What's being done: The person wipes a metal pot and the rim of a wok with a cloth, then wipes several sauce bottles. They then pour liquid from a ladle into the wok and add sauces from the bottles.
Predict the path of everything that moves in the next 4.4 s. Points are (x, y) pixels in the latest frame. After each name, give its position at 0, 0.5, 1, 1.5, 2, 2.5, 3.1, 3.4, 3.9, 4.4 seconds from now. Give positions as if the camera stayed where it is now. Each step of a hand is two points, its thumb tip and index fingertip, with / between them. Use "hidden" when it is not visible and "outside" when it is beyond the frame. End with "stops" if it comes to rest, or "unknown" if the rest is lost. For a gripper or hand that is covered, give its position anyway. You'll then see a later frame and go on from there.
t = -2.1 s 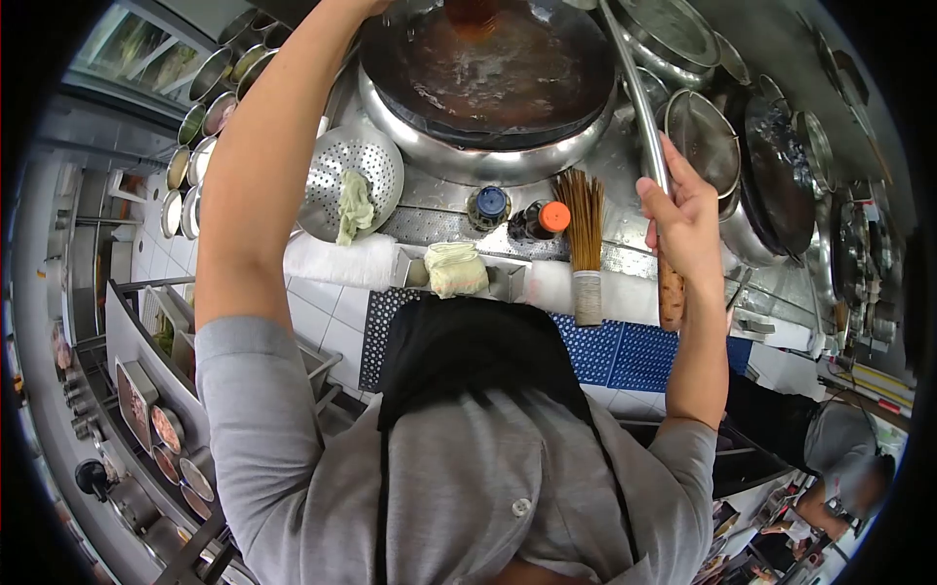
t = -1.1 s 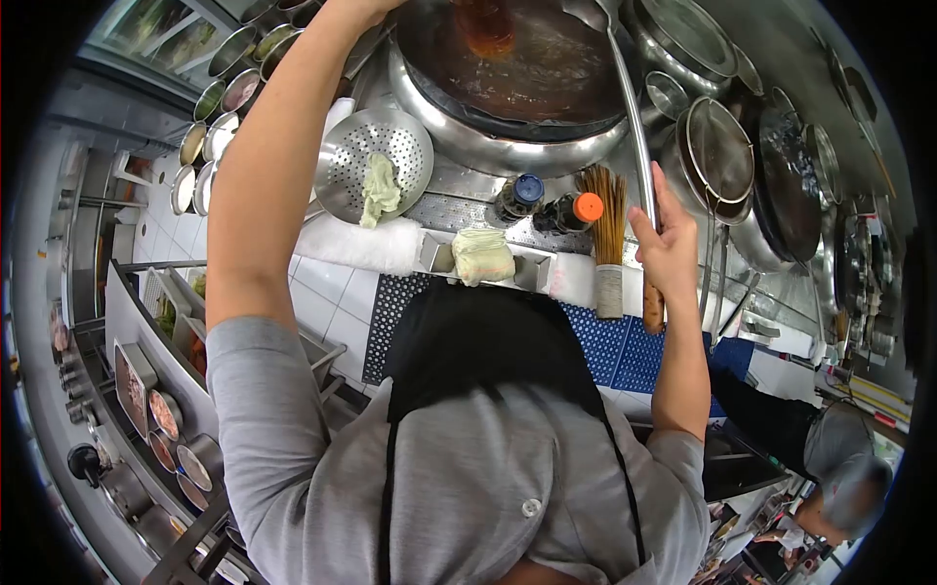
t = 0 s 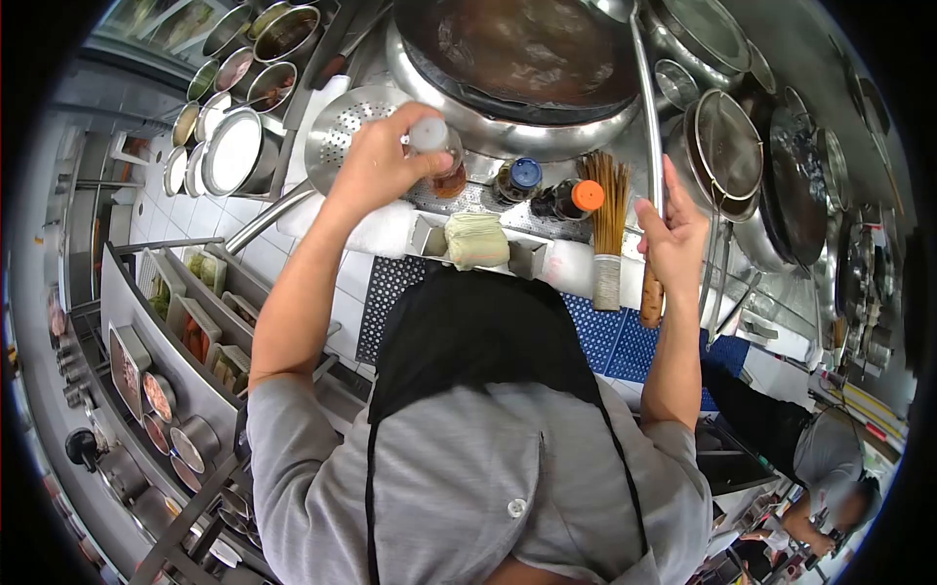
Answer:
long steel ladle with wooden handle: (653, 135) (674, 144) (659, 123) (633, 103) (711, 57) (682, 57) (659, 102) (702, 76) (664, 26) (636, 96)
white-capped bottle of amber sauce: (441, 158) (442, 169) (444, 179) stops
blue-capped bottle of dark sauce: (517, 180) (517, 180) (529, 149) outside (534, 17) (540, 23) (533, 22) (530, 15) outside (526, 18)
left hand: (439, 159)/(435, 124) (482, 189)/(485, 142) (562, 129)/(538, 93) outside outside outside (561, 8)/outside outside outside (545, 2)/outside
right hand: (639, 203)/(661, 161) (659, 205)/(678, 166) (654, 176)/(664, 142) (651, 117)/(636, 117) (742, 95)/(719, 78) (676, 85)/(665, 75) (678, 131)/(656, 125) (742, 129)/(716, 109) (684, 68)/(667, 55) (636, 138)/(641, 114)

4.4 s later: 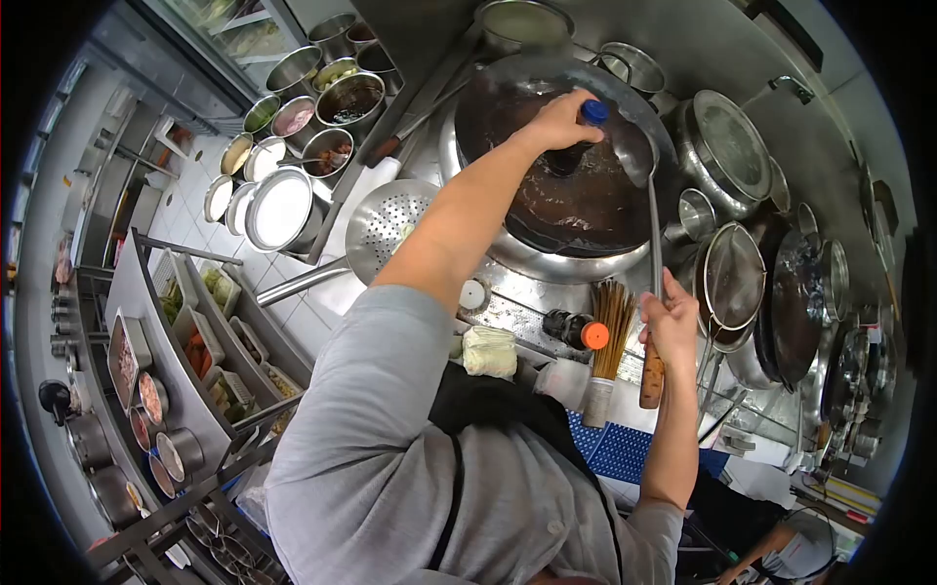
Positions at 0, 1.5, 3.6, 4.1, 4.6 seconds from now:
long steel ladle with wooden handle: (656, 252) (712, 249) hidden (696, 300) (694, 308)
blue-capped bottle of dark sauce: (574, 142) (583, 146) hidden (561, 233) (568, 305)
left hand: (595, 136)/(587, 106) (598, 136)/(608, 111) unknown
right hand: (647, 293)/(657, 267) (699, 292)/(694, 258) unknown

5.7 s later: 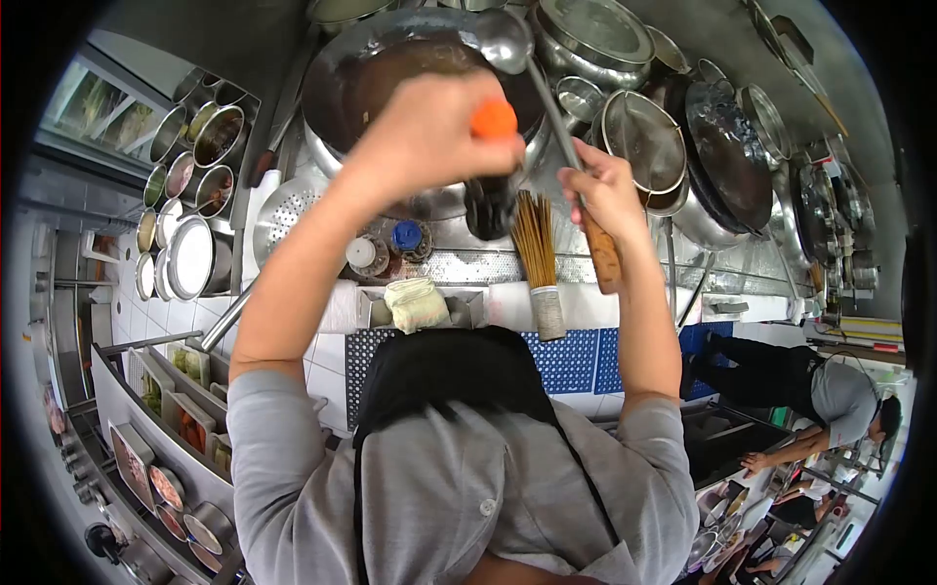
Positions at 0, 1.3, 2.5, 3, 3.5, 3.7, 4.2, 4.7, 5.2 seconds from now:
long steel ladle with wooden handle: (562, 135) (506, 66) (539, 94) (523, 74) (514, 141) (510, 140) (508, 142) (562, 96) (540, 83)
orange-capped bottle of dark sauce: (490, 175) (418, 51) (420, 67) (426, 74) (449, 73) (449, 71) (430, 65) (433, 72) (435, 73)
left hand: (512, 147)/(486, 117) (418, 25)/(402, 29) (443, 56)/(416, 41) (446, 45)/(430, 31) (441, 95)/(425, 74) (462, 59)/(438, 33) (432, 47)/(431, 25) (452, 43)/(439, 28) (449, 45)/(429, 29)
right hand: (561, 176)/(563, 142) (542, 92)/(527, 87) (620, 140)/(556, 125) (545, 111)/(533, 101) (520, 185)/(516, 156) (514, 191)/(512, 159) (509, 187)/(507, 163) (606, 135)/(577, 126) (548, 139)/(548, 100)

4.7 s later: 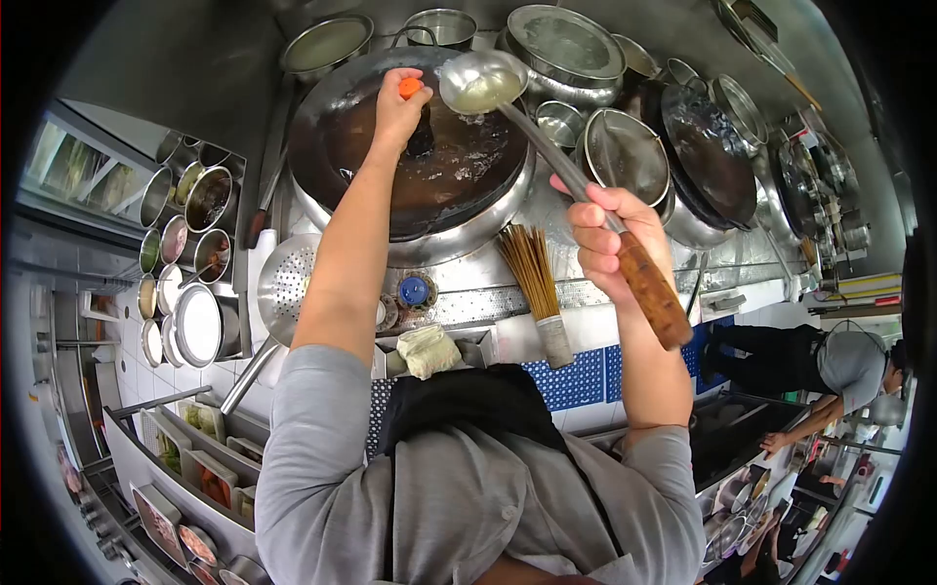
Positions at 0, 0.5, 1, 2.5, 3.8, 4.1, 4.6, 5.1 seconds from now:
long steel ladle with wooden handle: (556, 158) (536, 150) (557, 204) (575, 336) (550, 339) (550, 339) (574, 322) (613, 153)
orange-capped bottle of dark sauce: (416, 120) (417, 118) (402, 87) hidden (466, 299) (460, 305) stops
pale green wiping cloth: (322, 313) (322, 313) (322, 313) (322, 313) (322, 313) (313, 298) (230, 225) (379, 100)
left hand: (432, 89)/(417, 74) (428, 90)/(406, 74) (402, 64)/(389, 44) (382, 82)/(360, 66) (424, 324)/(425, 305) (325, 305)/(316, 297) (191, 210)/(220, 184) (349, 65)/(371, 66)
right hand: (598, 185)/(571, 180) (547, 202)/(540, 154) (562, 265)/(573, 210) (570, 382)/(588, 353) (524, 339)/(524, 312) (499, 319)/(505, 294) (572, 372)/(587, 353) (600, 202)/(605, 191)

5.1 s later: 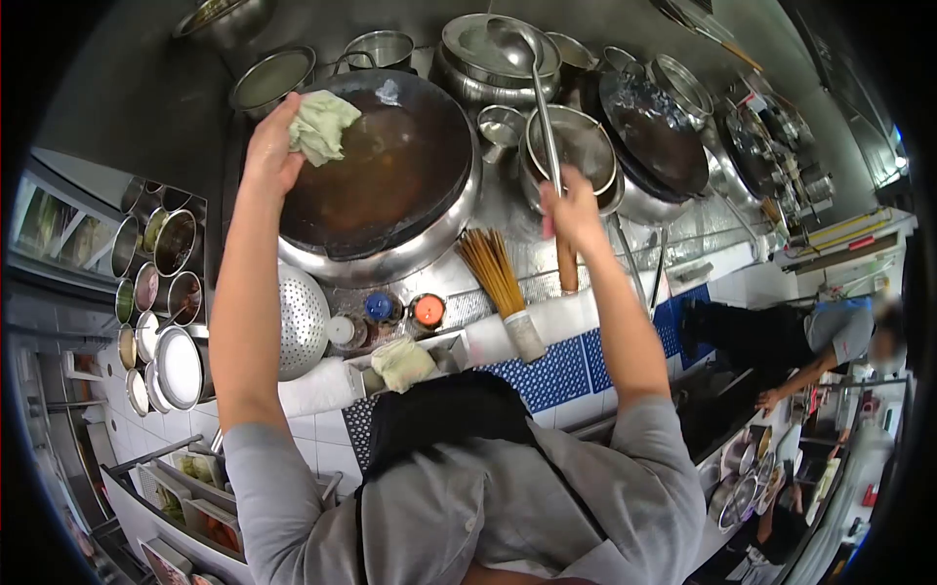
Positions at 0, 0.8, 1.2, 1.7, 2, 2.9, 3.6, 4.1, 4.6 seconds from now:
long steel ladle with wooden handle: (549, 143) (509, 69) (469, 137) (546, 238) (541, 299) (535, 316) stops
pale green wiping cloth: (322, 126) (370, 122) (380, 150) (325, 115) (328, 109) (362, 178) (363, 114) (350, 123) (345, 124)
left hand: (292, 96)/(312, 95) (348, 93)/(359, 98) (384, 110)/(385, 105) (326, 50)/(334, 45) (322, 53)/(324, 62) (341, 192)/(346, 183) (354, 114)/(358, 113) (335, 107)/(340, 105) (321, 101)/(330, 106)
right hand: (544, 192)/(548, 181) (540, 70)/(508, 72) (488, 166)/(473, 161) (553, 306)/(561, 273) (554, 357)/(563, 331) (386, 178)/(376, 167) (371, 83)/(360, 97) (354, 102)/(350, 113) (361, 96)/(348, 119)

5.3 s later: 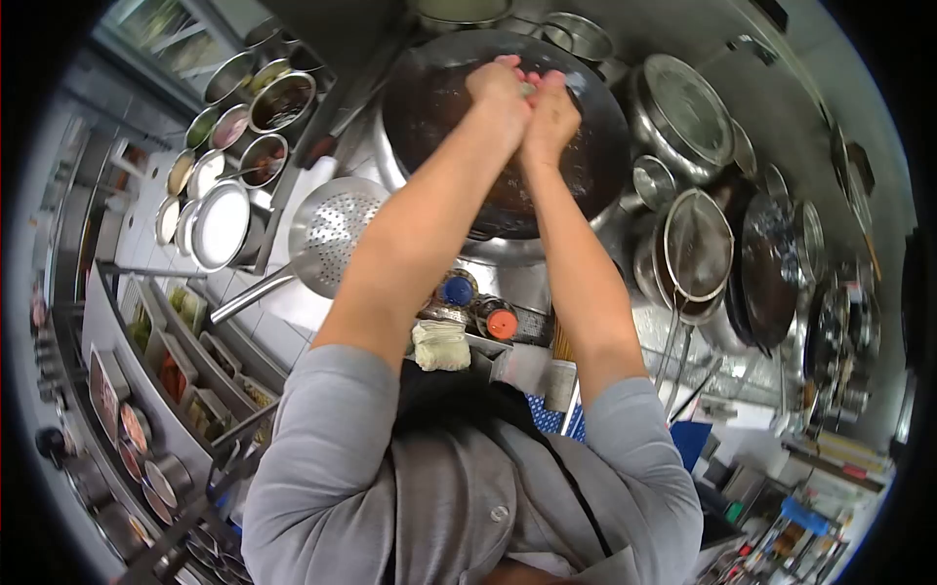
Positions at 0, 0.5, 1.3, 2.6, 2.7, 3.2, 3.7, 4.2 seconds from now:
pale green wiping cloth: (527, 91) hidden hidden (262, 210) (268, 229) (321, 353) (389, 402) (301, 276)
left hand: (505, 55)/(515, 60) (599, 72)/(578, 94) (580, 147)/(579, 138) (252, 162)/(274, 131) (263, 196)/(283, 184) (312, 312)/(321, 286) (418, 308)/(412, 267) (356, 289)/(339, 244)
right hand: (552, 76)/(530, 91) (556, 43)/(534, 61) (500, 58)/(519, 68) (397, 129)/(375, 142) (315, 210)/(321, 193) (310, 336)/(293, 322) (387, 400)/(382, 377) (290, 258)/(288, 231)

